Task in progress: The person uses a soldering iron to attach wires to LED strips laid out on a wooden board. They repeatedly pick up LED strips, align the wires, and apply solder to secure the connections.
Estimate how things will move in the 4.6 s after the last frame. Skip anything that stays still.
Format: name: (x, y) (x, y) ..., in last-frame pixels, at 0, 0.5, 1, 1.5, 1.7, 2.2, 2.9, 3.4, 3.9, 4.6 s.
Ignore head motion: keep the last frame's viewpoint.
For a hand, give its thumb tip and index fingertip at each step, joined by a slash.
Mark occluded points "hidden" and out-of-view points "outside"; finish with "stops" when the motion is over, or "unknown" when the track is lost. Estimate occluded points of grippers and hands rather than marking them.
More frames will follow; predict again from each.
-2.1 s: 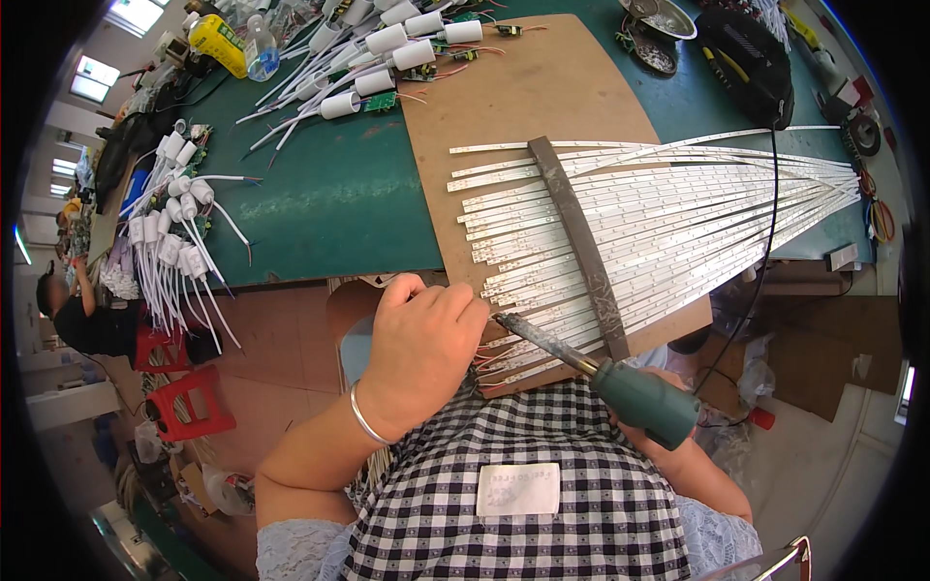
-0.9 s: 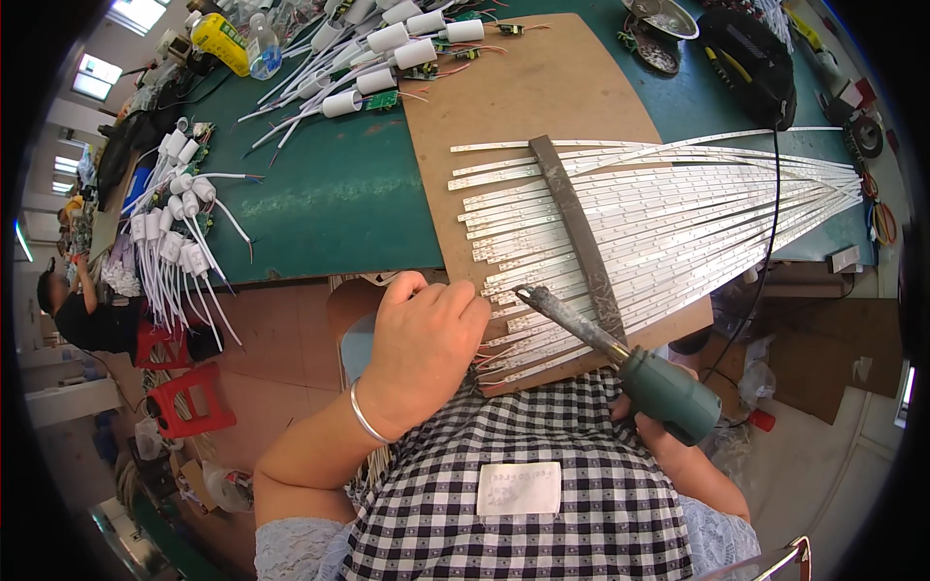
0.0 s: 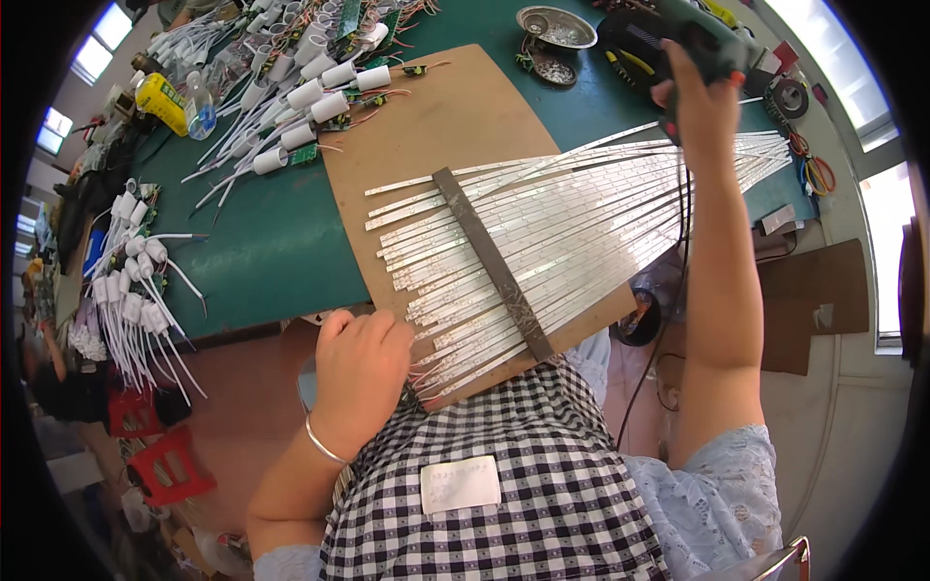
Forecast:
green soldering gun: (695, 36) (759, 226) (705, 232) (729, 244) (733, 246) (721, 259) (666, 306) (610, 376) (594, 394) (575, 394)
white capped LED driver with cable: (373, 77) (373, 77) (373, 77) (373, 77) (373, 77) (365, 83) (311, 278) (335, 322) (340, 330) (337, 331)
left hand: (403, 343)/(404, 341) (412, 323)/(413, 322) (410, 333)/(411, 327) (411, 352)/(407, 340) (426, 272)/(413, 249) (435, 60)/(428, 56) (389, 304)/(385, 305) (420, 351)/(418, 348) (422, 363)/(431, 353) (424, 363)/(428, 355)
right hand: (674, 51)/(671, 47) (744, 271)/(743, 240) (690, 288)/(699, 243) (716, 296)/(718, 251) (720, 296)/(718, 257) (709, 302)/(706, 266) (661, 363)/(642, 315) (607, 407)/(595, 387) (591, 432)/(584, 389) (578, 439)/(574, 381)

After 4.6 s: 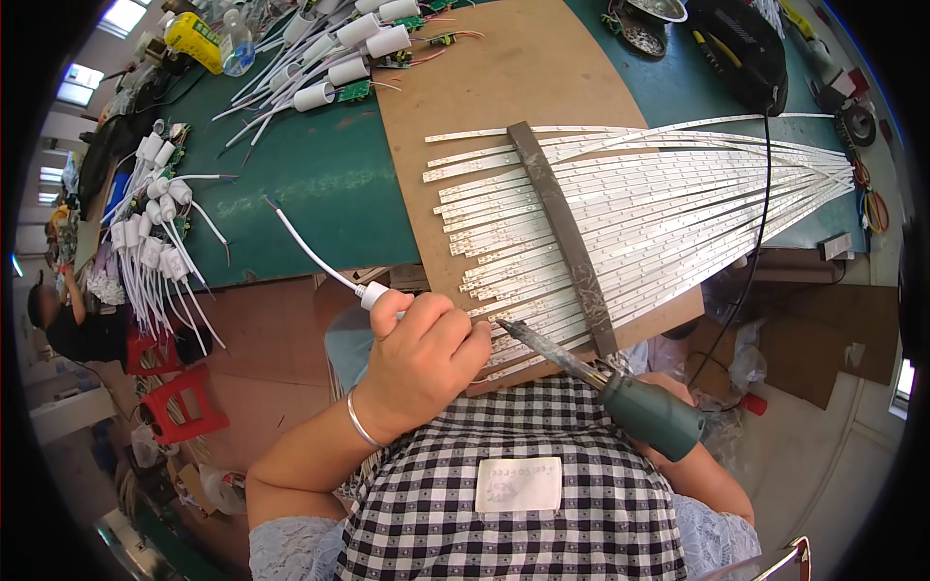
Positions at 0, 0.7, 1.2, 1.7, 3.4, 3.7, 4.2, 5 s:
green soldering gun: (622, 394) (621, 394) (631, 394) (639, 387) (563, 279) (566, 276) (642, 393) (655, 391)
right hand: (616, 441)/(623, 379) (613, 442)/(622, 386) (628, 419)/(625, 387) (634, 400)/(624, 391) (558, 371)/(577, 247) (563, 362)/(572, 252) (633, 410)/(629, 384) (642, 415)/(637, 378)

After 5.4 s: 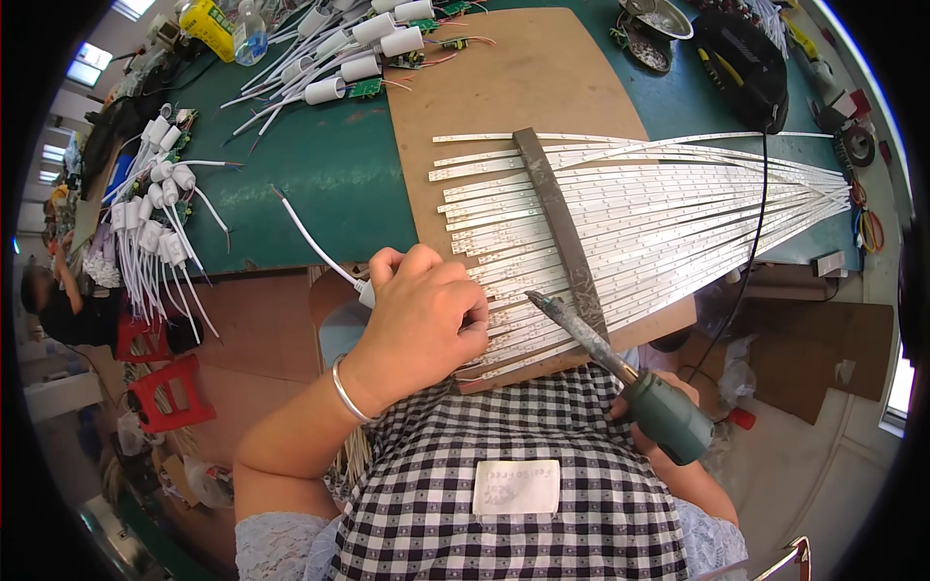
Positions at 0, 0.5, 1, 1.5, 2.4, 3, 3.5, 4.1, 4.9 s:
green soldering gun: (647, 394) (646, 395) (645, 390) (643, 390) (643, 382) (658, 370) (665, 368) (686, 354) (697, 347)
white capped LED driver with cable: (368, 293) (366, 294) (361, 284) (359, 285) (382, 298) (369, 290) (367, 292) (347, 298) (347, 298)
left hand: (471, 323)/(470, 325) (472, 324)/(469, 324) (462, 320)/(465, 320) (462, 315)/(465, 317) (458, 333)/(483, 314) (480, 318)/(482, 311) (478, 308)/(476, 305) (423, 210)/(417, 205) (474, 44)/(473, 45)
right hand: (625, 420)/(629, 375) (626, 412)/(626, 380) (612, 419)/(621, 376) (622, 415)/(619, 377) (626, 405)/(617, 380) (632, 406)/(623, 381) (643, 403)/(628, 380) (666, 400)/(652, 350) (678, 390)/(663, 349)

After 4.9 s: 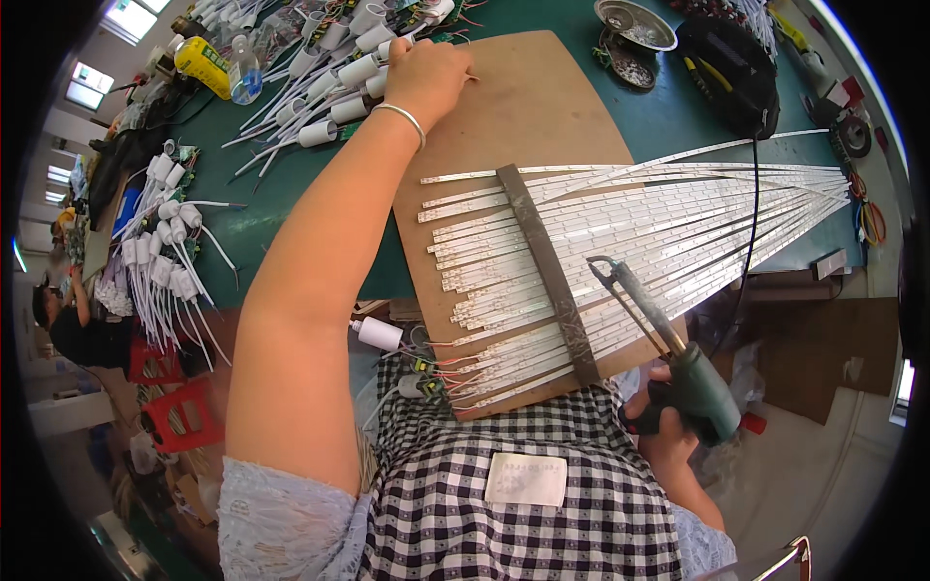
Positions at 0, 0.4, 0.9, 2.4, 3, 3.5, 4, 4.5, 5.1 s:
green soldering gun: (689, 366) (682, 365) (660, 371) (514, 274) (517, 269) (514, 272) (597, 285) (571, 293) (568, 285)
white capped LED driver with cable: (381, 83) (363, 80) (374, 278) (363, 315) (367, 314) (366, 314) (375, 315) (368, 315) (366, 319)
white capped LED driver with cable: (318, 134) (318, 134) (308, 187) (309, 205) stops
left hand: (460, 74)/(459, 75) (447, 107)/(446, 101) (452, 345)/(450, 345) (467, 370)/(470, 356) (464, 359)/(455, 352) (463, 374)/(458, 370) (452, 372)/(456, 371) (448, 360)/(454, 357) (462, 346)/(468, 340)
right hand: (669, 411)/(656, 368) (661, 412)/(650, 367) (650, 422)/(624, 370) (487, 362)/(490, 342) (486, 362)/(491, 340) (486, 362)/(492, 340) (543, 377)/(545, 330) (527, 388)/(536, 312) (529, 386)/(541, 307)

